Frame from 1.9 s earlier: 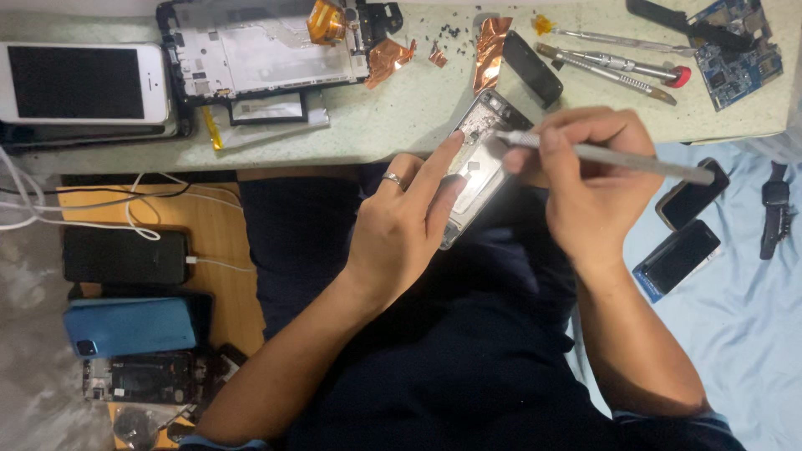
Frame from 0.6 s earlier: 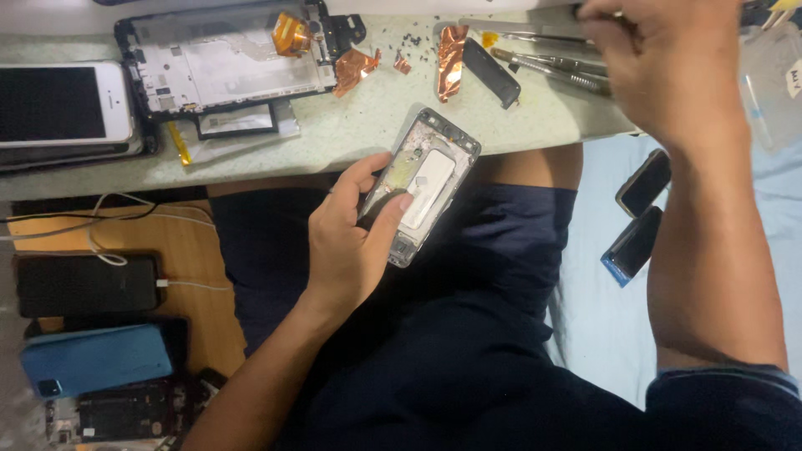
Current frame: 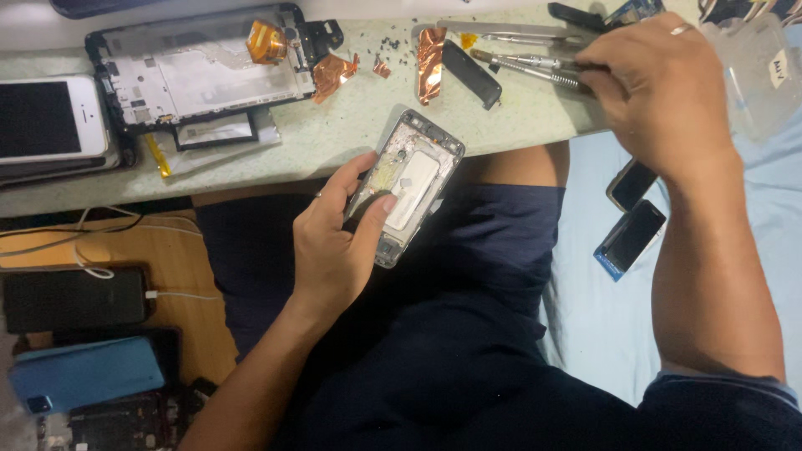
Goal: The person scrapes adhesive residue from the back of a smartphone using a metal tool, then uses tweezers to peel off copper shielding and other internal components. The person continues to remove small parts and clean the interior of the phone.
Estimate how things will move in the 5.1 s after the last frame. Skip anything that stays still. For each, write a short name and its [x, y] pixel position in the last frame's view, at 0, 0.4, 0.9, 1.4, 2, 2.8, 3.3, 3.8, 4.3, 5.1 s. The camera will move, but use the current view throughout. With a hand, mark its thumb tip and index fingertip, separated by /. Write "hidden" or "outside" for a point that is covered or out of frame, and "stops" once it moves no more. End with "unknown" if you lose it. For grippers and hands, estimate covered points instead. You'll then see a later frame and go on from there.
red-capped precision screwdriver: [551, 63] [610, 42] [448, 145] [436, 144] hidden hidden hidden hidden [483, 121] [415, 162]
right hand: [595, 76]/[594, 64] [660, 55]/[645, 50] [437, 149]/[462, 110] [423, 153]/[444, 121] [424, 156]/[441, 120] [404, 174]/[385, 128] [411, 175]/[390, 132] [418, 174]/[400, 135] [471, 114]/[486, 112] [401, 174]/[407, 158]

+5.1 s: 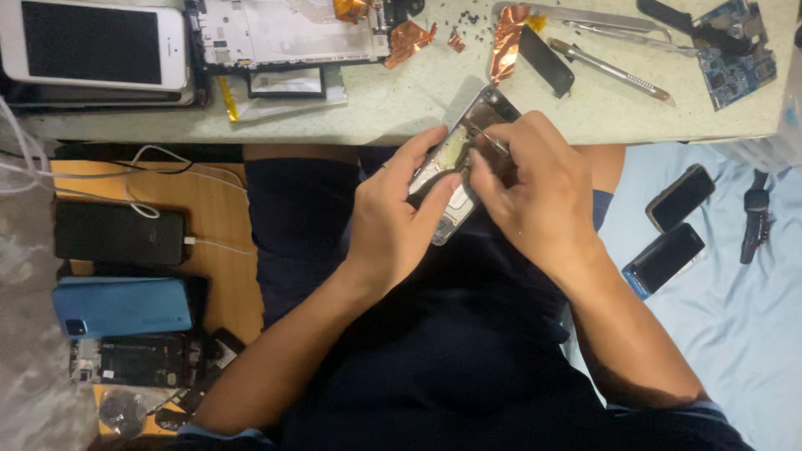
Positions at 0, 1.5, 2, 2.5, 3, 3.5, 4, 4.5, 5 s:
smartphone chassis with battery: [464, 163] [462, 154] [468, 147] [500, 167] [504, 152] [510, 145] [486, 110] [482, 35] [485, 20]
grey phone back housing: hidden hidden hidden hidden hidden hidden [513, 152] [539, 113] [559, 110]
red-capped precision screwdriver: [497, 144] [637, 7] [625, 35] [680, 57] stops
left hand: [457, 180]/[438, 132] [446, 167]/[427, 111] [451, 161]/[431, 108] [494, 196]/[465, 120] [502, 211]/[466, 117] [508, 199]/[473, 107] [474, 117]/[485, 113] [470, 49]/[477, 64] [471, 17]/[484, 17]
right hand: [473, 155]/[485, 140] [603, 24]/[611, 13] [633, 62]/[628, 38] [534, 163]/[561, 83] [551, 160]/[556, 87] [548, 164]/[568, 82] [555, 145]/[575, 71] [585, 115]/[614, 35] [600, 130]/[640, 60]

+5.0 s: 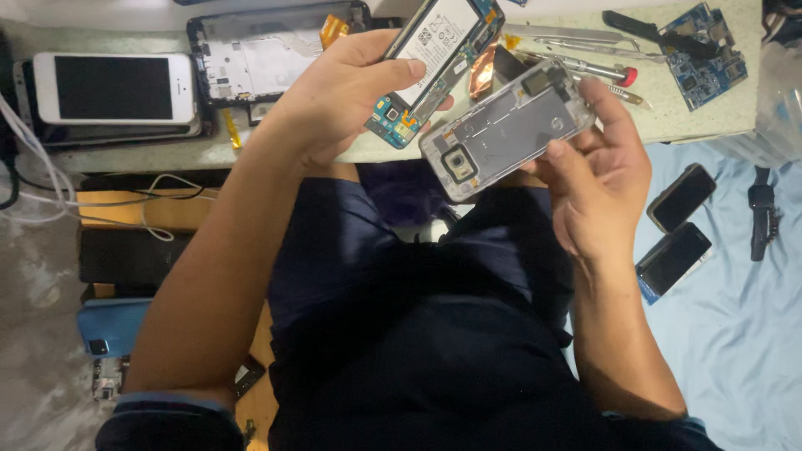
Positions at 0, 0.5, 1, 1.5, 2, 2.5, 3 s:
smartphone chassis with battery: [436, 60] [446, 61] [458, 63] [473, 79] [478, 54] [434, 34] [470, 41]
grey phone back housing: [508, 129] [476, 141] [458, 127] [443, 134] stops
left hand: [421, 59]/[438, 58] [429, 65]/[441, 51] [435, 75]/[445, 32] [451, 87]/[466, 34] [431, 66]/[432, 18] [384, 42]/outside [425, 28]/[431, 11]
right hand: [554, 144]/[584, 81] [518, 180]/[535, 148] [490, 169]/[512, 134] [519, 81]/[527, 37] [529, 96]/[527, 82] [525, 80]/[539, 48] [480, 102]/[510, 45]

